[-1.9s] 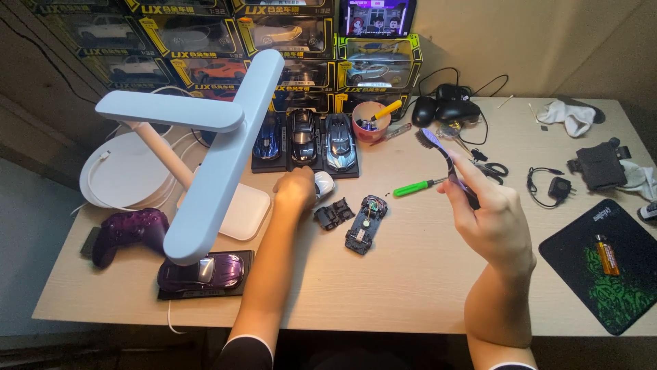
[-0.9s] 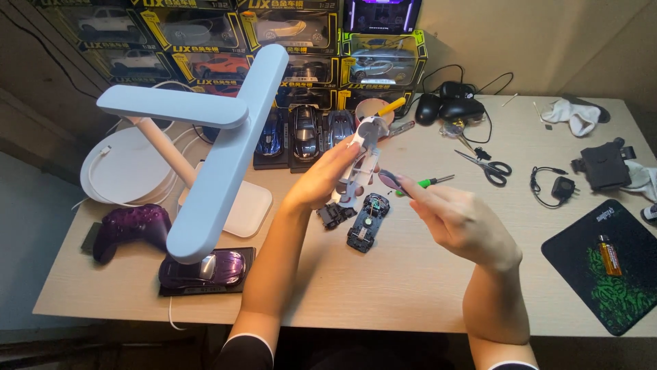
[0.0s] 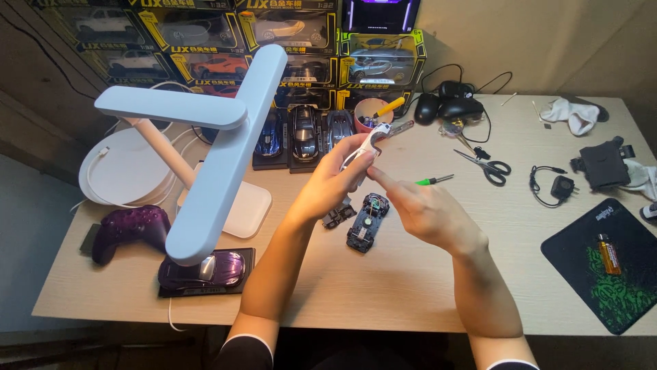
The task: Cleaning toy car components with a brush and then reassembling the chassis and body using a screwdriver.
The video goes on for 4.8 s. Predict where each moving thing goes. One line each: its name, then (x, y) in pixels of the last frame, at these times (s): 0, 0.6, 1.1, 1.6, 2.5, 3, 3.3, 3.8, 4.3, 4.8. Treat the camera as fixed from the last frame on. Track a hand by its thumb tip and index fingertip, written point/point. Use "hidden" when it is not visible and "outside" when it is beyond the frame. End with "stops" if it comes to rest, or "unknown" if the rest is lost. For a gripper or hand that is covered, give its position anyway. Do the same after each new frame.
purple and black toothbrush: hidden hidden hidden (405, 186) (373, 181) (362, 198) (363, 204) (361, 195) (370, 188) (375, 195)
white toy car body shell: (363, 154) (367, 155) (371, 158) (351, 143) (339, 150) (334, 155) (337, 156) (340, 150) (334, 148) (330, 148)
left hand: (370, 155)/(371, 140) (372, 159)/(374, 144) (376, 160)/(377, 145) (339, 122)/(365, 124) (316, 163)/(327, 132) (303, 171)/(320, 140) (310, 175)/(328, 142) (312, 154)/(341, 128) (302, 151)/(337, 127) (305, 155)/(323, 129)
right hand: (395, 193)/(369, 171) (406, 196)/(377, 175) (401, 206)/(373, 185) (408, 197)/(387, 166) (390, 208)/(369, 178) (382, 224)/(355, 197) (380, 223)/(352, 196) (374, 213)/(354, 187) (391, 220)/(369, 185) (381, 209)/(369, 188)

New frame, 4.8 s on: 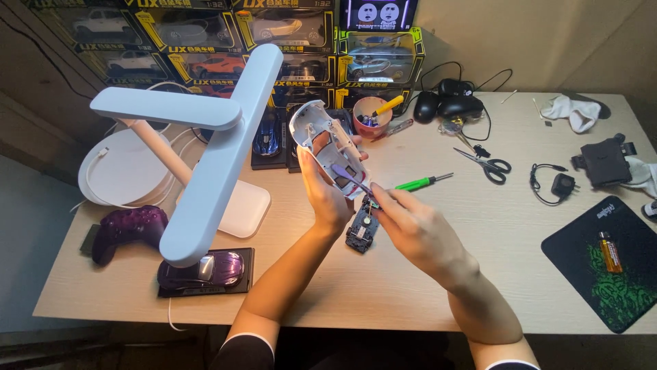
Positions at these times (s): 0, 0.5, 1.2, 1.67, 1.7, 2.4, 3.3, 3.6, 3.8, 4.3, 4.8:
purple and black toothbrush: (374, 195) (367, 195) (376, 188) (400, 187) (407, 181) (429, 164) (427, 157) (435, 156) stops
white toy car body shell: (328, 149) (331, 148) (311, 142) (326, 140) (332, 141) (362, 162) (359, 167) (364, 172) (365, 171) (366, 171) (361, 169)
left hand: (303, 156)/(321, 129) (304, 155)/(321, 131) (280, 146)/(313, 117) (299, 134)/(323, 108) (305, 133)/(322, 107) (354, 140)/(368, 120) (353, 140)/(374, 130) (357, 148)/(379, 136) (355, 150)/(377, 139) (360, 143)/(384, 134) (353, 141)/(376, 130)
right hand: (379, 210)/(368, 189) (375, 205)/(364, 203) (387, 202)/(375, 199) (412, 201)/(399, 191) (419, 196)/(406, 185) (441, 175)/(428, 167) (444, 163)/(430, 163) (451, 159)/(436, 162) (447, 158)/(436, 161) stops

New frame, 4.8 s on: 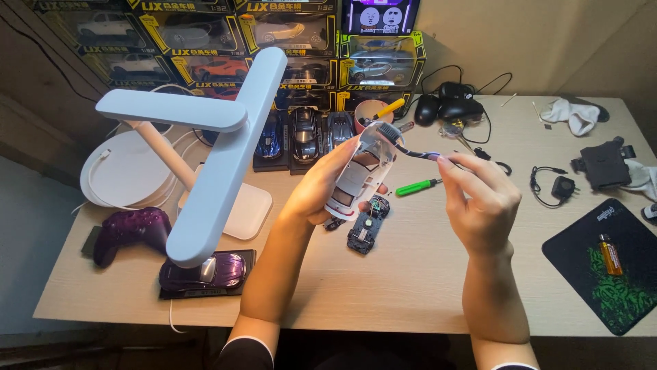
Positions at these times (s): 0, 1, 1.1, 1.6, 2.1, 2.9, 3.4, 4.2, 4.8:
purple and black toothbrush: (434, 156) (372, 205) (377, 204) (384, 196) (386, 206) (497, 220) (489, 227) stops
white toy car body shell: (362, 171) (342, 140) (342, 143) (345, 140) (362, 141) (326, 183) (306, 198) (307, 205) (299, 217)
black toy car interior piece: (334, 223) (334, 223) (334, 223) (334, 223) (334, 223) (334, 223) (334, 223) (334, 223) (355, 219)
left hand: (354, 143)/(377, 133) (319, 142)/(318, 110) (320, 142)/(316, 112) (329, 135)/(329, 107) (352, 143)/(352, 113) (339, 196)/(324, 175) (316, 210)/(302, 186) (314, 218)/(302, 196) (342, 227)/(340, 201)
right hand: (443, 162)/(435, 163) (385, 216)/(371, 205) (388, 214)/(376, 201) (395, 209)/(383, 194) (398, 215)/(384, 204) (498, 229)/(499, 220) (486, 234)/(491, 230) (485, 236)/(496, 228) (483, 239)/(499, 228)

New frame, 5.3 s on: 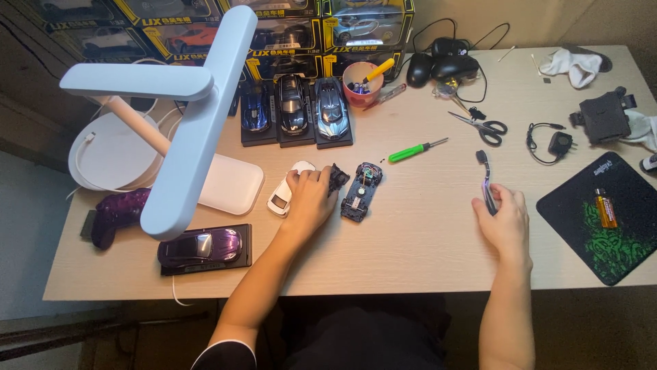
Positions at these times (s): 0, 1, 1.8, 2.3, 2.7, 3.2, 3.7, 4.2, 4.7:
black toy car interior piece: (336, 179) (389, 167) (395, 155) (379, 166) (375, 171) (373, 170) (386, 161) (372, 176) (371, 177)
toy car chassis with wiring: (361, 191) (361, 194) (368, 173) (360, 169) (371, 167) (370, 165) (370, 169) stops
left hand: (335, 194)/(329, 170) (380, 174)/(357, 144) (374, 199)/(359, 170) (359, 164)/(356, 156) (361, 174)/(367, 160) (358, 177)/(363, 157) (352, 167)/(367, 153) (349, 163)/(372, 157) (346, 161)/(371, 153)
right hand: (475, 201)/(492, 187) (384, 186)/(388, 161) (383, 164)/(389, 158) (369, 174)/(391, 166) (365, 178)/(390, 166) (363, 181)/(386, 167) (389, 171)/(395, 149) (388, 171)/(383, 161) (383, 170)/(378, 164)

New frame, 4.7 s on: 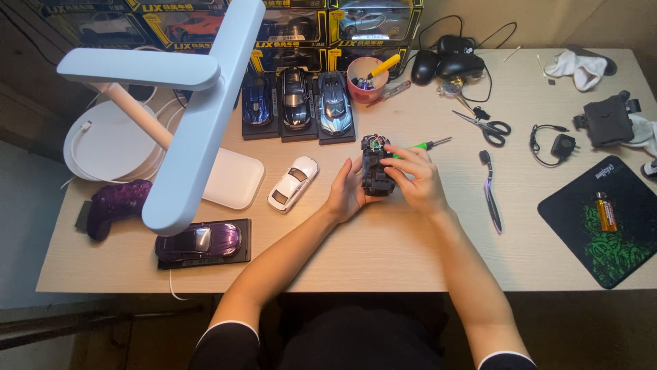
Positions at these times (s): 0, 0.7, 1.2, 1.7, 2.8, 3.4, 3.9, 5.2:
black toy car interior piece: (377, 174) (376, 175) (377, 174) (376, 174) (377, 179) (376, 176) (378, 174) (381, 160)
left hand: (348, 157)/(374, 150) (367, 166)/(375, 153) (378, 178)/(378, 154) (381, 183)/(376, 154) (370, 169)/(378, 162) (366, 166)/(376, 157) (369, 172)/(380, 157) (379, 175)/(373, 153)

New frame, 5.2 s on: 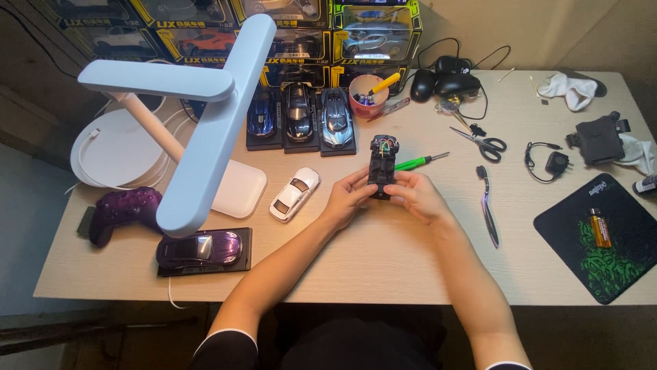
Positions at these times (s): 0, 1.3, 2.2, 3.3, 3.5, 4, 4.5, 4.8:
black toy car interior piece: (381, 173) (378, 175) (377, 181) stops
toy car chassis with wiring: (382, 166) (378, 169) (378, 175) stops
left hand: (379, 187)/(373, 166) (376, 187)/(369, 173) (369, 185)/(368, 180) stops
right hand: (383, 189)/(380, 175) (375, 187)/(373, 173) (382, 186)/(377, 178) (386, 177)/(378, 177) (388, 176)/(380, 180) (384, 178)/(379, 180) stops

